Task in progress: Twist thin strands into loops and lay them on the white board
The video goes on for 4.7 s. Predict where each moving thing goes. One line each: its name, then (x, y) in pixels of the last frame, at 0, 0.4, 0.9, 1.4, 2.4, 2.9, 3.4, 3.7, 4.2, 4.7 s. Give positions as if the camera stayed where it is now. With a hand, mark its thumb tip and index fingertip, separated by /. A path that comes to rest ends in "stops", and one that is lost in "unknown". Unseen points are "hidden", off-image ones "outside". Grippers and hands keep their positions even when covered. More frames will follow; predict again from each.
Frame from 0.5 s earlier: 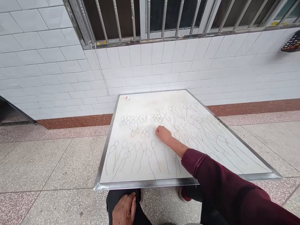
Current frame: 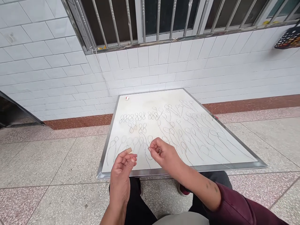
thin dark looped strand: (147, 149) (147, 167) (153, 172) (156, 176) (156, 181) stops
left hand: (133, 159)/(130, 152) (144, 174)/(137, 163) (156, 182)/(147, 169) (162, 184)/(152, 170) (163, 186)/(154, 172) (161, 184)/(152, 172) (161, 184)/(153, 175) (160, 184)/(153, 176) (160, 187)/(152, 174) (162, 190)/(157, 182)
right hand: (150, 149)/(152, 151) (152, 171)/(153, 171) (160, 179)/(157, 180) (164, 187)/(162, 188) (165, 189)/(164, 192) (164, 189)/(162, 187) (165, 188)/(163, 189) (164, 186)/(162, 188) (165, 186)/(163, 188) (169, 184)/(164, 186)

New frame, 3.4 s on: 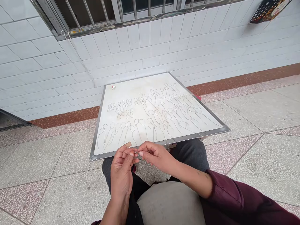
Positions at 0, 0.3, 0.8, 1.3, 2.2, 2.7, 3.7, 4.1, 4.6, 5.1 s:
left hand: (133, 150)/(130, 146) (133, 150)/(130, 147) (133, 152)/(129, 146) (136, 155)/(134, 151) (138, 156)/(135, 150) (138, 156)/(136, 151) (140, 155)/(137, 150) (141, 155)/(138, 150) (137, 153)/(136, 150) (138, 153)/(138, 148)
right hand: (139, 154)/(139, 155) (139, 153)/(139, 155) (139, 152)/(138, 155) (142, 151)/(139, 152) (141, 151)/(138, 151) (143, 150)/(138, 148) (142, 153)/(138, 150) stops

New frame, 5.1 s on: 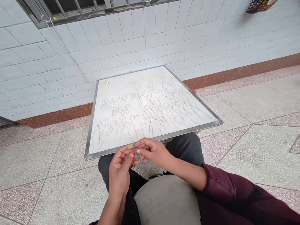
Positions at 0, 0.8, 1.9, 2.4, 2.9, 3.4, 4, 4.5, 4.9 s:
thin dark looped strand: (135, 152) (137, 153) (134, 150) (132, 150) (130, 150) (121, 152) (123, 145) (127, 141) (130, 139)
left hand: (134, 152)/(133, 146) (137, 155)/(134, 148) (134, 153)/(130, 145) (132, 153)/(126, 146) (129, 152)/(124, 145) (118, 149)/(105, 142) (120, 141)/(107, 135) (123, 135)/(112, 130) (127, 134)/(118, 127)
right hand: (136, 152)/(134, 148) (137, 152)/(134, 146) (136, 153)/(135, 151) (137, 154)/(135, 154) (138, 153)/(136, 155) (140, 157)/(147, 155) (143, 156)/(137, 156) (144, 156)/(138, 155) (147, 155)/(143, 158)

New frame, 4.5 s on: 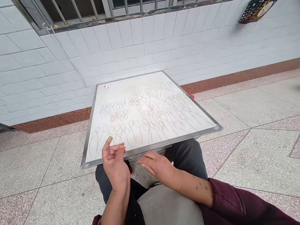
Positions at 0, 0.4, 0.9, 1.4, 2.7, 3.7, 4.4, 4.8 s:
thin dark looped strand: (126, 150) (129, 147) (135, 144) (137, 145) (151, 157) (149, 157) (149, 160) (148, 160)
left hand: (122, 144)/(110, 138) (126, 142)/(116, 135) (134, 141)/(124, 134) (138, 145)/(124, 136) (151, 157)/(139, 143) (151, 160)/(143, 144) (149, 160)/(141, 143) (149, 161)/(142, 144)
right hand: (143, 165)/(138, 165) (147, 164)/(143, 168) (142, 158)/(140, 155) (144, 158)/(139, 157) (150, 153)/(148, 152) (148, 156)/(146, 153) (149, 156)/(151, 163) (148, 157)/(150, 163)

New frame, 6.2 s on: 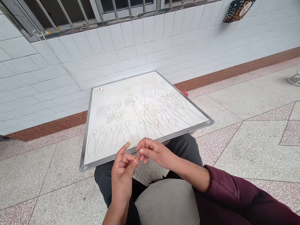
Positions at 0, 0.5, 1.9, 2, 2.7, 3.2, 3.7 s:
thin dark looped strand: (138, 157) (138, 157) (123, 154) (121, 154) (119, 154) (123, 152) (130, 136)
left hand: (137, 157)/(129, 144) (136, 157)/(129, 145) (120, 151)/(111, 147) (118, 151)/(109, 147) (115, 150)/(107, 147) (118, 147)/(112, 145) (126, 132)/(122, 129)
right hand: (138, 151)/(137, 151) (139, 152)/(136, 150) (131, 165)/(132, 165) (131, 166)/(131, 166) (134, 170)/(130, 167) (135, 160)/(135, 162) (139, 146)/(138, 147)

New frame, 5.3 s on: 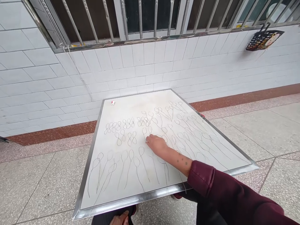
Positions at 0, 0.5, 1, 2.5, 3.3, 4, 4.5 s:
thin dark looped strand: (135, 137) (134, 136) (141, 147) outside outside outside outside
right hand: (147, 144)/(148, 144) (135, 141)/(136, 137) (144, 151)/(142, 151) outside outside outside outside

